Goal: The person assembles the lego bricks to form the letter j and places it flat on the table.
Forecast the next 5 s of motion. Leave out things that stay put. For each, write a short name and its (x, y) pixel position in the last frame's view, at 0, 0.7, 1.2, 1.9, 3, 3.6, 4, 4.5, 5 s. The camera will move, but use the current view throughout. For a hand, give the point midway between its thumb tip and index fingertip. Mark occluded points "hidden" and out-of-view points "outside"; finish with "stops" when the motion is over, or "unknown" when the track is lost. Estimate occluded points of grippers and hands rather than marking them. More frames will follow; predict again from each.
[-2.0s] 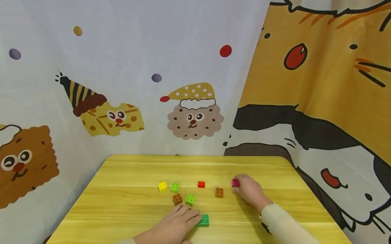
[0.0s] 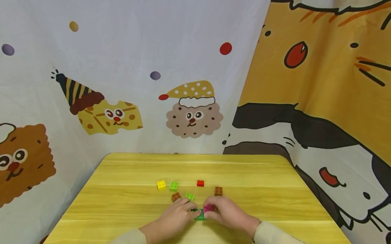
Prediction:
lime green lego brick: (190, 197) (190, 197) (190, 197) (190, 197) (191, 206) (192, 210) stops
left hand: (199, 218) (198, 218) (198, 218) (195, 217) (196, 209) (197, 213) (197, 213) (191, 207) (184, 208)
right hand: (205, 214) (204, 210) (205, 210) (205, 210) (205, 210) (205, 210) (205, 210) (212, 205) (224, 190)

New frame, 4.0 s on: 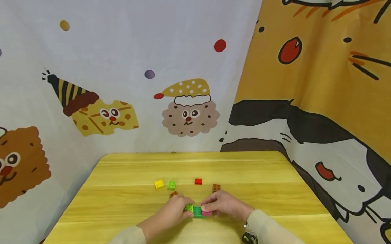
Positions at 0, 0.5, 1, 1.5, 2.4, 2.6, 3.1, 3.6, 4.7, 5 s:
brown lego brick: (216, 188) (216, 188) (216, 188) (215, 190) (207, 205) stops
brown lego brick: (173, 195) (173, 195) (173, 195) (173, 195) (173, 195) (173, 195) (173, 195) (173, 195) (175, 195) (196, 196)
left hand: (195, 211) (189, 206) (182, 207) (193, 222) (193, 222) (193, 222) (194, 222) (195, 223) (179, 196) (200, 197)
right hand: (203, 208) (210, 203) (222, 187) (214, 192) (206, 206) (205, 206) (204, 206) (204, 206) (207, 209) (207, 209)

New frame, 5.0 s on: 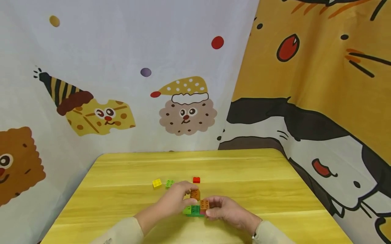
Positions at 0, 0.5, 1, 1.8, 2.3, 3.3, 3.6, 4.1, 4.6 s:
brown lego brick: (195, 195) (204, 201) (205, 202) (205, 204) (204, 204) stops
lime green lego brick: (169, 184) (169, 184) (169, 184) (169, 184) (169, 184) (169, 184) (169, 184) (168, 185) (204, 189)
left hand: (198, 196) (209, 205) (209, 206) (209, 209) (208, 208) (188, 214) stops
right hand: (206, 208) (205, 209) (205, 211) (204, 213) (204, 212) (206, 198) (195, 185) (175, 187) (206, 193)

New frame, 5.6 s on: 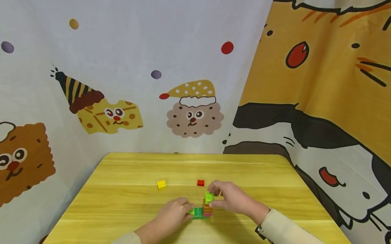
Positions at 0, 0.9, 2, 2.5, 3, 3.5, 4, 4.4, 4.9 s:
yellow lego brick: (161, 184) (161, 184) (161, 184) (161, 184) (162, 184) (163, 183) (186, 183) (206, 195) (208, 196)
left hand: (194, 214) (194, 213) (194, 213) (194, 214) (176, 189) (166, 185) (189, 185) (211, 197) (213, 199)

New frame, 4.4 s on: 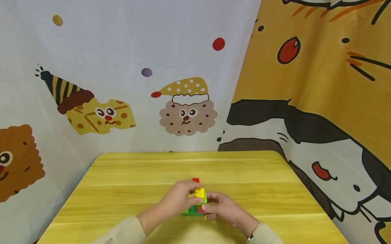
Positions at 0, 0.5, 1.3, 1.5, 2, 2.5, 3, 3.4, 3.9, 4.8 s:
long dark green lego brick: (193, 211) (193, 213) (192, 214) (192, 213) (192, 214) (190, 214) (190, 212) (188, 211) (188, 211) (188, 219)
left hand: (205, 195) (207, 197) (206, 199) (206, 198) (205, 198) (203, 197) (186, 208) (183, 213) (183, 212) (188, 218)
right hand: (202, 203) (201, 204) (201, 204) (199, 205) (198, 207) (197, 205) (200, 200) (196, 200) (191, 200) (193, 198)

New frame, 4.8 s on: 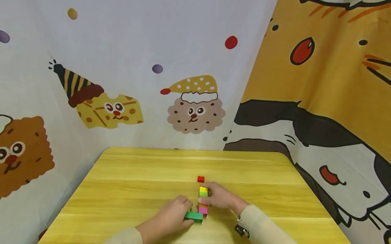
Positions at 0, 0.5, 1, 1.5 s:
right hand: (199, 196) (204, 186) (201, 177) (202, 183)

